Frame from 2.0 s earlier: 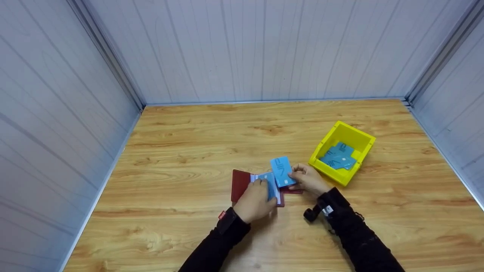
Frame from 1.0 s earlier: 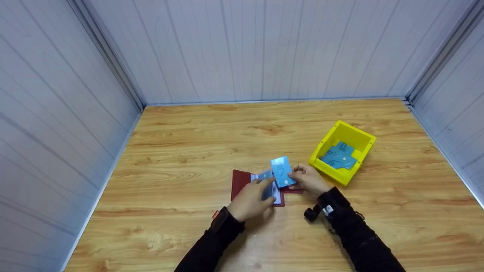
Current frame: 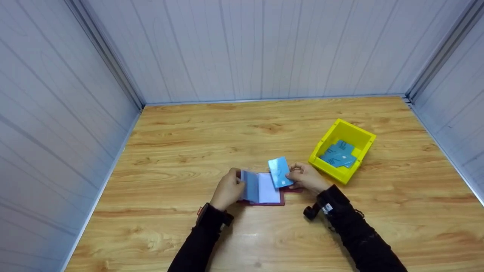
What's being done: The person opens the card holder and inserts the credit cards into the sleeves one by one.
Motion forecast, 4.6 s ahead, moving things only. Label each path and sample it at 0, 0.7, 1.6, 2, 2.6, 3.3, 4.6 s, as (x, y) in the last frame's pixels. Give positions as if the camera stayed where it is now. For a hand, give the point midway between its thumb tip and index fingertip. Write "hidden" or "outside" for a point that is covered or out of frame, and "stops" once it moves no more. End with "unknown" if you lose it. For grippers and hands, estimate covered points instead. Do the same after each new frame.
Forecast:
blue credit card: (281, 173) (266, 183) (262, 185) (261, 186) (260, 186) (257, 186) (249, 186)
right hand: (284, 173) (269, 181) (265, 182) (264, 185) (264, 185) (263, 185) (255, 185)

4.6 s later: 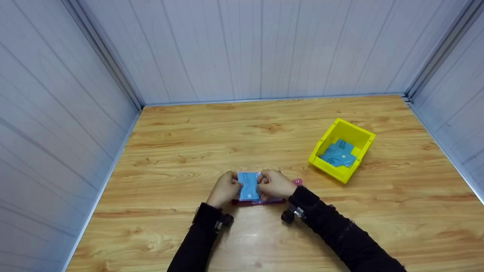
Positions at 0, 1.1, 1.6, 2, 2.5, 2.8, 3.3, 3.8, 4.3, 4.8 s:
left hand: (238, 180) (238, 184) (248, 187) stops
right hand: (255, 185) (266, 182) (269, 177) (291, 146) (319, 133) (327, 139) (326, 151) (328, 157) (328, 158) (331, 155)

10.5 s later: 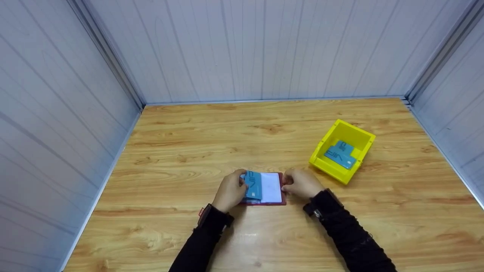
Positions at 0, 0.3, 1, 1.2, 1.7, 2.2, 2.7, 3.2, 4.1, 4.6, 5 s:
blue credit card: (253, 185) (253, 185) (253, 187) (253, 186) (252, 183) (254, 186) (255, 188) (255, 187) (263, 186) (267, 187) (269, 187)
left hand: (244, 176) (245, 177) (245, 177) (245, 177) (243, 175) (245, 179) (245, 181) (246, 179) (252, 179) (252, 186) (254, 186)

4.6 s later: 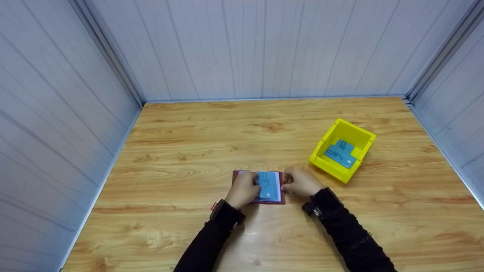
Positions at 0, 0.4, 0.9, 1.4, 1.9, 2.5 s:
left hand: (251, 184) (254, 184) (260, 187) (264, 186) (252, 180) (249, 186)

